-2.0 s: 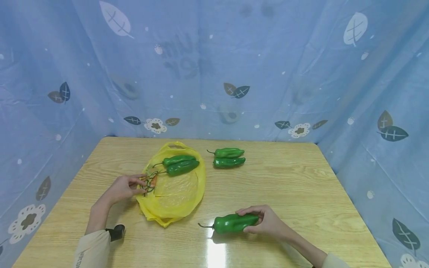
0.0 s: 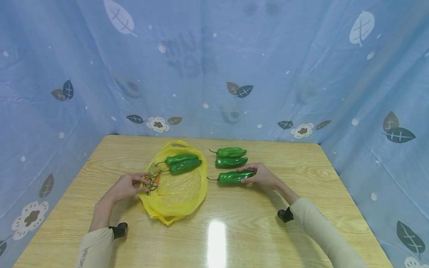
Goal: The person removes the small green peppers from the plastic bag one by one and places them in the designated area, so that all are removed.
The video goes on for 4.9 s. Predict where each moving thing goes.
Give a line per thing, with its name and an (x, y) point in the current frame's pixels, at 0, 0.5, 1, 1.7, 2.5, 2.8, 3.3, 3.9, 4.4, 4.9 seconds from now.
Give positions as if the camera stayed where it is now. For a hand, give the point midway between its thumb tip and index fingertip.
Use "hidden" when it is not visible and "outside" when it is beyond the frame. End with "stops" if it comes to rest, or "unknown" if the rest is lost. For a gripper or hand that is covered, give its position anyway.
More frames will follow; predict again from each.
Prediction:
green pepper: (234, 178) (236, 177) (235, 177) (236, 178) (237, 172) (243, 173) stops
right hand: (240, 177) (242, 177) (242, 176) (243, 176) (244, 171) (250, 161) (237, 159) (202, 176) (189, 172) (192, 162)

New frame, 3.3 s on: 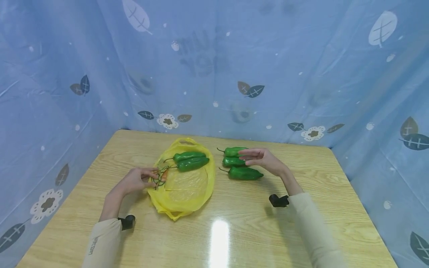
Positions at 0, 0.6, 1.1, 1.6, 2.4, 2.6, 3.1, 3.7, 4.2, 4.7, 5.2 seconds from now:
right hand: (244, 158) (208, 174) (196, 169) (199, 160) (200, 159) (200, 162) (198, 166) stops

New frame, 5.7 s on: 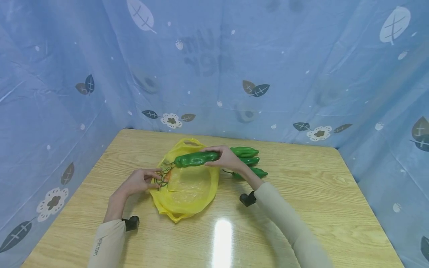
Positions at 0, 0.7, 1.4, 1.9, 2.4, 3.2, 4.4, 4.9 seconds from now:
green pepper: (199, 159) (220, 168) (259, 194) (266, 220) (267, 212) (262, 195) stops
right hand: (203, 158) (224, 167) (251, 192) (261, 219) (264, 211) (260, 195) (262, 191) (263, 172)

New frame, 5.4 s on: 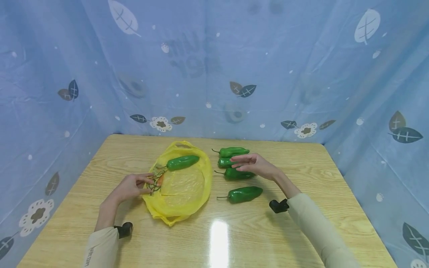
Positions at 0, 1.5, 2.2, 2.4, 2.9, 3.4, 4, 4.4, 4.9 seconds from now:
green pepper: (182, 162) (182, 162) (180, 163) (180, 163) (180, 164) (185, 157) (204, 158) (222, 165) (242, 181)
right hand: (236, 165) (191, 155) (188, 161) (188, 163) (187, 162) (193, 156) (213, 158) (232, 166) (252, 185)

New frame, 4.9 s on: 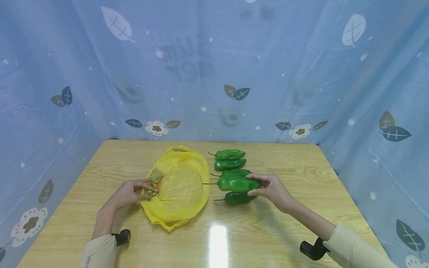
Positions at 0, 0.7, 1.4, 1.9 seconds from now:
green pepper: (238, 183) (249, 220) (250, 218) (249, 214)
right hand: (248, 187) (260, 221) (260, 219) (258, 215)

